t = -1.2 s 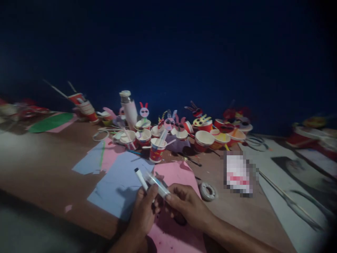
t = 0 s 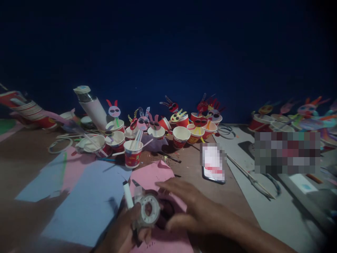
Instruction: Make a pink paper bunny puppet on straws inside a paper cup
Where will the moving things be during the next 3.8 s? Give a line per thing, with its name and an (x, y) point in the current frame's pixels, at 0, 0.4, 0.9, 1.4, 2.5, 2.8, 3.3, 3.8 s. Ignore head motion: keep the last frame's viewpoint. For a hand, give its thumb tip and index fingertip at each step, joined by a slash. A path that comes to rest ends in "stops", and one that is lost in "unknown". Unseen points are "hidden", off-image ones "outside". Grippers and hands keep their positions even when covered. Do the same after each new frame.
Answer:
white marker with black cap: (128, 197) (90, 200) (51, 195) (64, 194) (60, 188) (67, 194) stops
small clear glue bottle: (139, 195) (101, 221) (69, 215) hidden hidden hidden hidden hidden
roll of clear tape: (148, 209) (111, 206) (75, 198) (69, 180) (78, 171) (81, 169) stops
black pen: (172, 158) (171, 159) (174, 159) (174, 162) (190, 158) (196, 150) (191, 171) (186, 177)
black pen cap: (177, 176) (177, 176) (177, 176) (177, 176) (177, 176) (177, 176) (162, 167) (158, 173)
left hand: (140, 201)/(150, 210) (104, 200)/(118, 195) (79, 191)/(85, 185) (76, 172)/(75, 167) (81, 171)/(84, 166) (170, 176)/(173, 173) (160, 170)/(166, 166) (159, 175)/(165, 174)
right hand: (167, 224)/(157, 184) (175, 174)/(172, 172) (186, 159)/(185, 159) (181, 164)/(179, 165) (201, 166)/(202, 168) (206, 160)/(206, 163) (203, 176)/(204, 177) (197, 183)/(197, 182)

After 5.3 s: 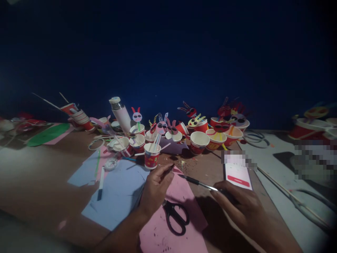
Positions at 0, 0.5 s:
black pen cap: (171, 168) (179, 182)
left hand: (172, 173)/(174, 165) (177, 187)/(184, 179)

